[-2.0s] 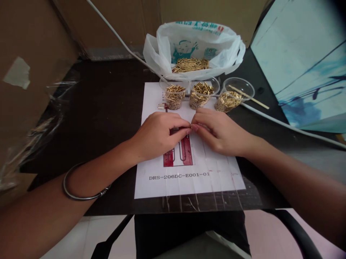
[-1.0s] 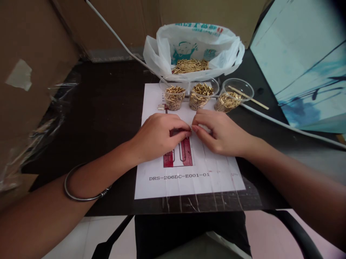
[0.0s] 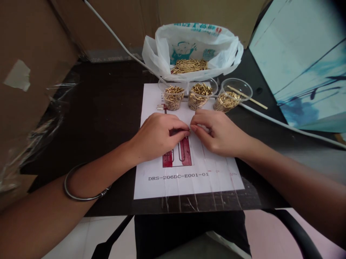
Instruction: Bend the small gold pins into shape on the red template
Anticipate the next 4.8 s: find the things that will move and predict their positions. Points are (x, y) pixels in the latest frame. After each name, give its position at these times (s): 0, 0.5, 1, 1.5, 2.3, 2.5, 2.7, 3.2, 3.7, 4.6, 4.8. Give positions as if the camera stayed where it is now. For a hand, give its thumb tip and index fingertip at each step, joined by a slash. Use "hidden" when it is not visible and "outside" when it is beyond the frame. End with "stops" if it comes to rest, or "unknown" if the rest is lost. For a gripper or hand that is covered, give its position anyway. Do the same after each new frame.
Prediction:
crumpled white tissue: hidden hidden hidden hidden hidden hidden hidden hidden (193, 126) (204, 122) (213, 118)
small gold pin: hidden hidden hidden hidden hidden hidden hidden (185, 131) (189, 125) (188, 120) (190, 119)
left hand: (188, 132)/(191, 134) (186, 133)/(189, 137) (186, 133)/(190, 138) (186, 133)/(189, 138) (185, 133)/(188, 138) (184, 133)/(188, 138) (184, 133)/(186, 137) (182, 128)/(184, 130) (185, 130)/(188, 131) (186, 122)/(188, 123) (186, 122)/(188, 123)
right hand: (194, 129)/(196, 135) (193, 130)/(194, 136) (193, 131)/(194, 136) (193, 130)/(195, 136) (193, 133)/(196, 138) (192, 134)/(196, 138) (192, 133)/(195, 138) (192, 129)/(196, 136) (194, 123)/(197, 131) (191, 124)/(195, 125) (196, 122)/(195, 119)

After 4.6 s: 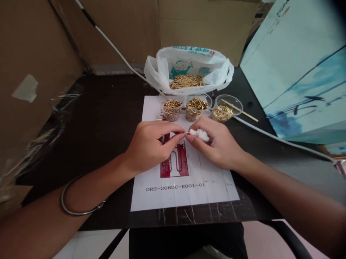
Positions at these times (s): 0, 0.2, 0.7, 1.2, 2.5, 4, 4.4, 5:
crumpled white tissue: (200, 135) (208, 131) (209, 134) (208, 134) (183, 65) (192, 108) (202, 98) (217, 83)
left hand: (183, 135)/(185, 136) (184, 135)/(185, 135) (184, 135)/(186, 134) (186, 137)/(188, 128) (183, 144)/(188, 139) (182, 127)/(180, 117) (181, 128)/(179, 126) (184, 137)/(185, 138)
right hand: (188, 137)/(192, 137) (193, 135)/(192, 132) (192, 134)/(191, 135) (191, 135)/(190, 135) (175, 78)/(175, 76) (183, 117)/(187, 124) unknown

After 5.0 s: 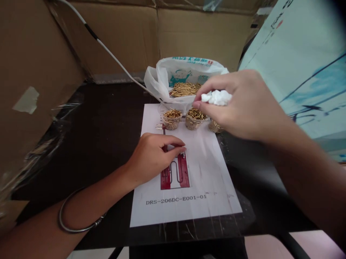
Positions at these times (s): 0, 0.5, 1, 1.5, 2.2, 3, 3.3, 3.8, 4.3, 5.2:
crumpled white tissue: (217, 97) (206, 139) (205, 139) (204, 146) (203, 149) (203, 148) (202, 148) (202, 145) (187, 150) hidden
short gold pin sleeve: hidden (187, 143) (187, 143) (185, 150) (185, 153) (185, 152) (185, 153) (185, 152) hidden hidden
left hand: (184, 148)/(185, 149) (185, 152)/(188, 154) (186, 150)/(184, 155) (185, 154)/(187, 155) (184, 156)/(185, 155) (183, 155)/(183, 156) (184, 155)/(184, 156) stops
right hand: (197, 108)/(193, 110) (191, 144)/(191, 144) (191, 143)/(191, 143) (190, 150)/(189, 151) (189, 154)/(188, 154) (189, 153)/(187, 153) (189, 153)/(187, 153) (190, 152)/(188, 143) (189, 149)/(188, 153) (187, 150)/(190, 154)

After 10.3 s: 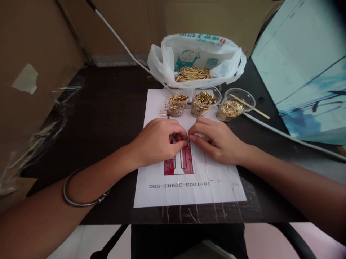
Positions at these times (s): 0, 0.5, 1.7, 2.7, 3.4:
crumpled white tissue: hidden hidden hidden (211, 136) (251, 91)
left hand: (184, 142)/(185, 143) (185, 141)/(186, 143) (185, 140)/(185, 143) (187, 141)/(186, 143) (192, 138)/(194, 137)
right hand: (193, 138)/(190, 139) (193, 139)/(188, 139) (192, 139)/(191, 142) (197, 133)/(202, 136) (239, 103)/(234, 102)

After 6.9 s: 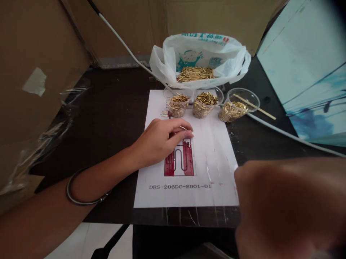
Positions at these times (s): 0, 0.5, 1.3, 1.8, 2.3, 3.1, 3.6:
crumpled white tissue: hidden hidden (220, 135) (219, 131) (218, 127) (215, 128) (214, 128)
left hand: (192, 133)/(192, 133) (190, 137)/(189, 136) (190, 139)/(193, 141) (189, 138)/(192, 139) (189, 141)/(192, 142) stops

